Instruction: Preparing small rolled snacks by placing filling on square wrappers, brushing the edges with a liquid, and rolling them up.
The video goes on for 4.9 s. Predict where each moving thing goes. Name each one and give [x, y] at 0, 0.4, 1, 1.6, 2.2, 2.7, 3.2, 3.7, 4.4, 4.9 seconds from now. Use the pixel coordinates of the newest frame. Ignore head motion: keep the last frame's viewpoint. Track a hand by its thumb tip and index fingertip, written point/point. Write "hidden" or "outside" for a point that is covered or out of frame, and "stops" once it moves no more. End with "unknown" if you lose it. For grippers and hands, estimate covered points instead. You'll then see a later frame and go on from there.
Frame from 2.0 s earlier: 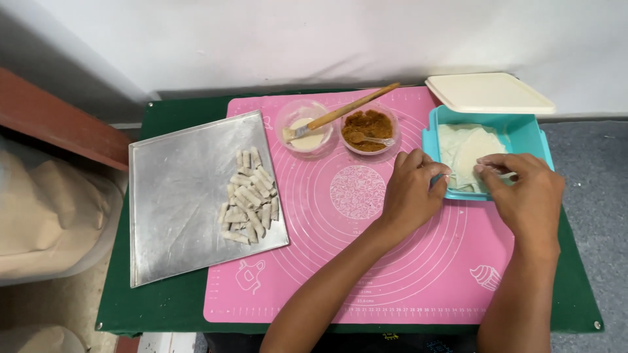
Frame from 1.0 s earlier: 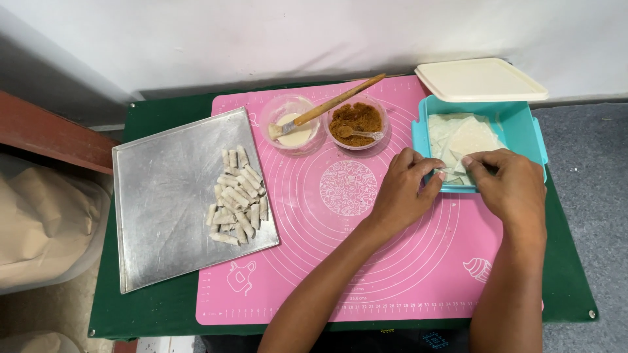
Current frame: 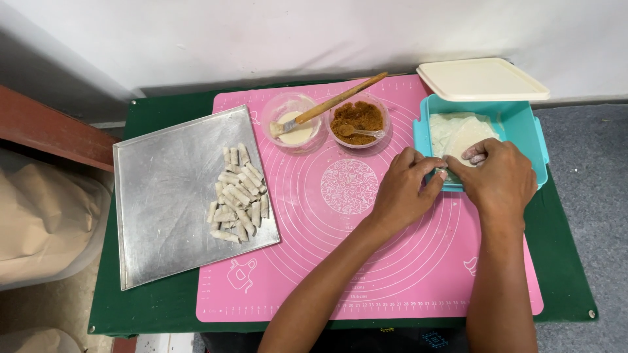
thin white triangular wrapper: [470, 137] [472, 136] [465, 152] [417, 181] [342, 189] [330, 200] [331, 200] [337, 205] stops
small clear plastic spoon: [364, 132] [364, 132] [364, 132] [364, 132] [364, 132] [364, 132] [364, 132] [364, 132] [368, 132] [382, 127]
left hand: [442, 174]/[443, 162] [442, 175]/[442, 162] [448, 172]/[445, 160] [417, 180]/[402, 170] [330, 185]/[336, 182] [324, 215]/[323, 213] [334, 204]/[333, 192] [334, 189]/[332, 179] [347, 145]/[349, 154] [352, 154]/[352, 160]
right hand: [449, 158]/[469, 159] [454, 161]/[468, 161] [480, 156]/[475, 156] [412, 175]/[415, 159] [358, 187]/[354, 177] [366, 218]/[361, 213] [357, 222]/[359, 210] [378, 168]/[381, 155] [375, 141]/[384, 132] [394, 127]/[399, 128]

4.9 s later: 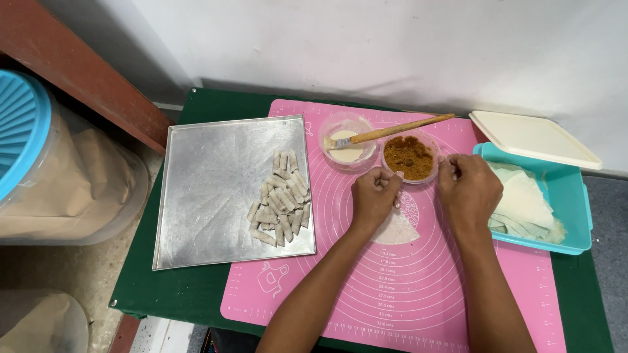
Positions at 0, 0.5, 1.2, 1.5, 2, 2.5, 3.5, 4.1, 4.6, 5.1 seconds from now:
small clear plastic spoon: [433, 159] [431, 159] [417, 161] [417, 161] [415, 163] [428, 174] [402, 223] [405, 221] [409, 222] [421, 207]
left hand: [401, 178]/[398, 184] [400, 179]/[398, 185] [402, 177]/[399, 184] [402, 177]/[399, 184] [399, 179]/[399, 185] [374, 186]/[375, 192] [386, 225]/[378, 212] [385, 225]/[379, 216] [382, 230]/[374, 217] [377, 216]/[372, 217]
right hand: [445, 161]/[450, 163] [444, 162]/[449, 167] [435, 165]/[436, 169] [437, 165]/[435, 169] [436, 167]/[433, 171] [449, 177]/[448, 185] [421, 228]/[424, 227] [423, 229]/[427, 228] [431, 229]/[432, 228] [444, 218]/[440, 218]

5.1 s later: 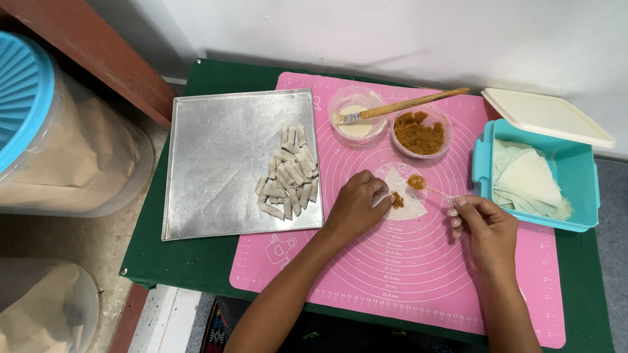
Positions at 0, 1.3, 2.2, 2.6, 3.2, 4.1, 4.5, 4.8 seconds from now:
small clear plastic spoon: [434, 190] [433, 131] hidden hidden [436, 142] stops
wooden-handled pastry brush: [401, 105] [401, 105] [391, 144] [456, 153] [492, 183] [488, 189] [498, 182] [485, 154]
left hand: [389, 198]/[383, 199] [364, 147]/[369, 157] [359, 150]/[360, 149] [358, 144]/[359, 147] [389, 177]/[380, 170] [387, 185]/[379, 174] [385, 184]/[377, 175] [368, 157]/[369, 158]
right hand: [458, 201]/[454, 201] [444, 117]/[445, 111] [420, 155]/[416, 148] [491, 158]/[485, 155] [530, 188]/[520, 185] [525, 195]/[518, 193] [541, 195]/[532, 189] [535, 166]/[521, 158]

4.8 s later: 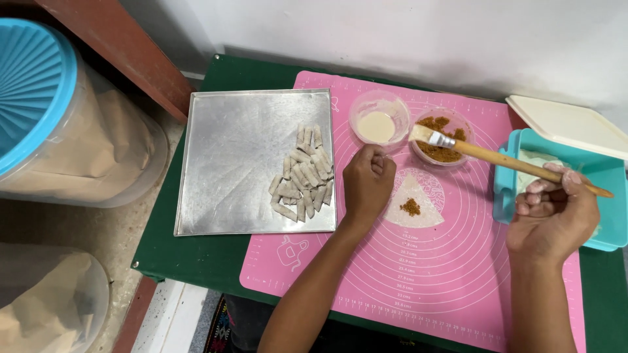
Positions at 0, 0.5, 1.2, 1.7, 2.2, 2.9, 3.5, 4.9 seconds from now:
wooden-handled pastry brush: [510, 163] [427, 118] [421, 114] stops
left hand: [386, 161]/[387, 161] [373, 156]/[363, 132] [376, 156]/[365, 131] [392, 166]/[392, 161] [393, 189]/[390, 191] [411, 221]/[408, 206] [410, 221]/[407, 205] [406, 230]/[402, 219]
right hand: [566, 178]/[550, 169] [461, 107]/[454, 117] [459, 125]/[449, 123] [385, 223]/[391, 217] [402, 221]/[410, 219] [437, 213]/[446, 212] [425, 220]/[436, 212] [416, 219]/[417, 202]

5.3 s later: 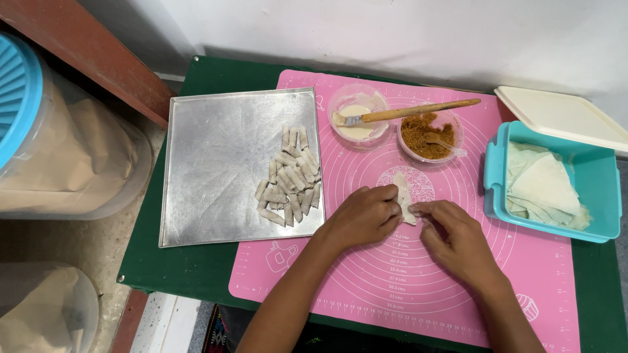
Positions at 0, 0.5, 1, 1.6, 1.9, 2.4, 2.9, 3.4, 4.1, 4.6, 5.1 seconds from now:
left hand: [397, 220]/[390, 221] [395, 216]/[387, 217] [395, 218]/[389, 218] [397, 215]/[389, 213] [396, 210]/[388, 208] [398, 210]/[396, 208] [394, 209]/[395, 204] [398, 206]/[397, 209] [395, 204]/[395, 200] [393, 206]/[393, 199] [397, 202]/[398, 202]
right hand: [421, 225]/[412, 212] [412, 217]/[417, 216] [409, 217]/[418, 211] [415, 208]/[413, 207] [414, 208]/[419, 209] [412, 209]/[415, 198] [415, 207]/[417, 202] [414, 205]/[418, 202] [413, 207]/[413, 200] [412, 206]/[415, 201] [413, 202]/[416, 197]

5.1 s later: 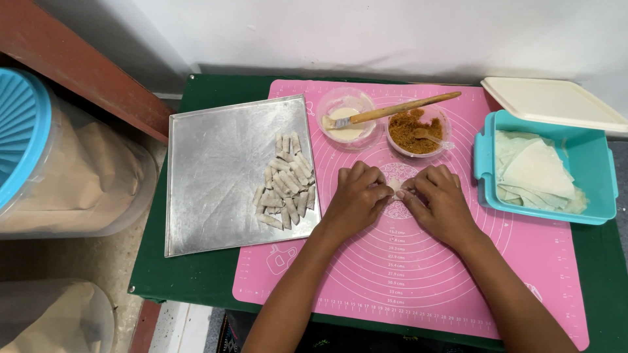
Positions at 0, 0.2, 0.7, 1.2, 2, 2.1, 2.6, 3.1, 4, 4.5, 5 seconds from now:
thin white triangular wrapper: [395, 191] [394, 192] [394, 190] [395, 185] [393, 173] [390, 173] [387, 178] [315, 198] [268, 213] hidden hidden
left hand: [386, 198]/[387, 197] [387, 197]/[386, 196] [382, 193]/[383, 191] [385, 187]/[385, 187] [377, 183]/[386, 174] [376, 182]/[383, 168] [382, 185]/[371, 181] [313, 214]/[310, 205] [281, 220]/[285, 213] [429, 187]/[421, 190] [510, 188]/[506, 179]
right hand: [401, 196]/[405, 192] [400, 203]/[402, 194] [398, 198]/[402, 188] [397, 195]/[399, 182] [398, 181]/[395, 170] [399, 181]/[396, 171] [390, 189]/[394, 178] [323, 216]/[320, 191] [323, 199]/[323, 199] [450, 179]/[453, 184] [565, 180]/[579, 179]

